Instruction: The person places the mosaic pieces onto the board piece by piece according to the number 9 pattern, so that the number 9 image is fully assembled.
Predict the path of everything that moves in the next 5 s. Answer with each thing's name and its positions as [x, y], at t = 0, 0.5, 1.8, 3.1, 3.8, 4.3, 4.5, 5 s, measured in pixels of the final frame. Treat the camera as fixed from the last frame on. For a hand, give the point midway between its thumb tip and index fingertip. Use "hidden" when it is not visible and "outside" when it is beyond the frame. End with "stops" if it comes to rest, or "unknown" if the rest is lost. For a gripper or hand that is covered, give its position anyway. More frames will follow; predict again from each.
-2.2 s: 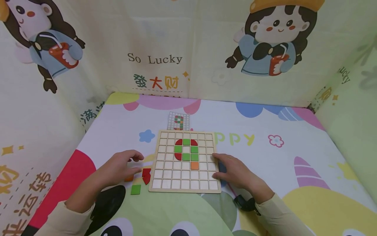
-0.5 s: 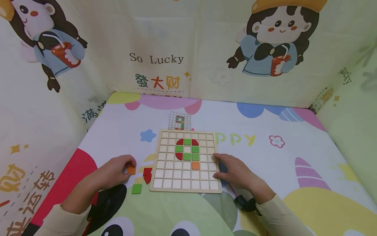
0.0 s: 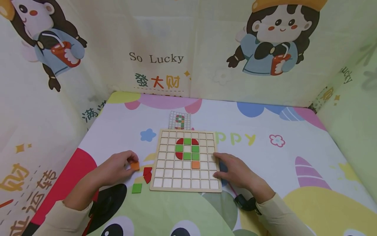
orange square tile: [135, 167] [142, 164] [172, 166] [185, 168] [189, 170] [191, 172] [191, 172] [194, 174]
left hand: [135, 171] [141, 169] [172, 169] [186, 168] [191, 171] [192, 173] [192, 174] [195, 175]

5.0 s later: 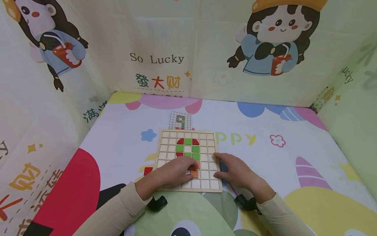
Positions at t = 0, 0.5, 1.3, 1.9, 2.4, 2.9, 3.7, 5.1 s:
left hand: [196, 175] [197, 176] [198, 177] [193, 175] [173, 161] [157, 159] [149, 170] [146, 172]

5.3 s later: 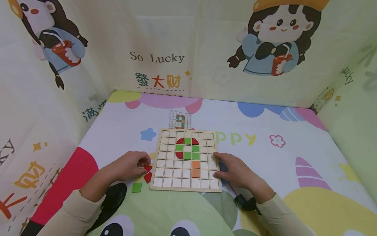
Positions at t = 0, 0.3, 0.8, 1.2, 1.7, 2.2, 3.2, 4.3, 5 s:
red quarter-circle tile: [148, 168] [147, 166] [147, 166] [148, 161] [157, 163] [167, 167] [186, 177] [192, 181] [194, 182]
left hand: [146, 171] [146, 170] [145, 169] [146, 165] [155, 165] [165, 169] [186, 180] [191, 185] [192, 185]

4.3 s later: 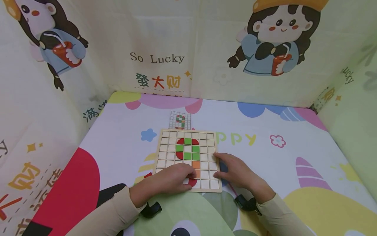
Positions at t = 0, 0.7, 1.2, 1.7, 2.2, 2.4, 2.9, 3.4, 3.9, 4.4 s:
left hand: [192, 186] [192, 186] [195, 186] [195, 186] [195, 186] [195, 185] [195, 185] [185, 179] [169, 173] [157, 172]

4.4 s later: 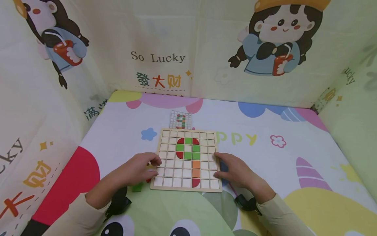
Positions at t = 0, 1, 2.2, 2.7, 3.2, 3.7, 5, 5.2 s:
green square tile: [137, 187] [137, 187] [138, 176] [140, 170] [147, 165] [163, 167] [183, 177] [184, 178]
left hand: [157, 171] [142, 185] [137, 181] [138, 175] [146, 167] [162, 169] [182, 179] [182, 180]

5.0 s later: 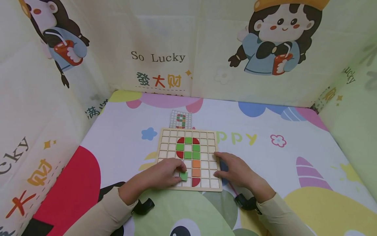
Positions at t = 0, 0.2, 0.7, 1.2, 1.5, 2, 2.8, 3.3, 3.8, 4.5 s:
left hand: [183, 178] [182, 179] [183, 181] [184, 183] [185, 183] [186, 183] [187, 183] [180, 178] [160, 173] [148, 177]

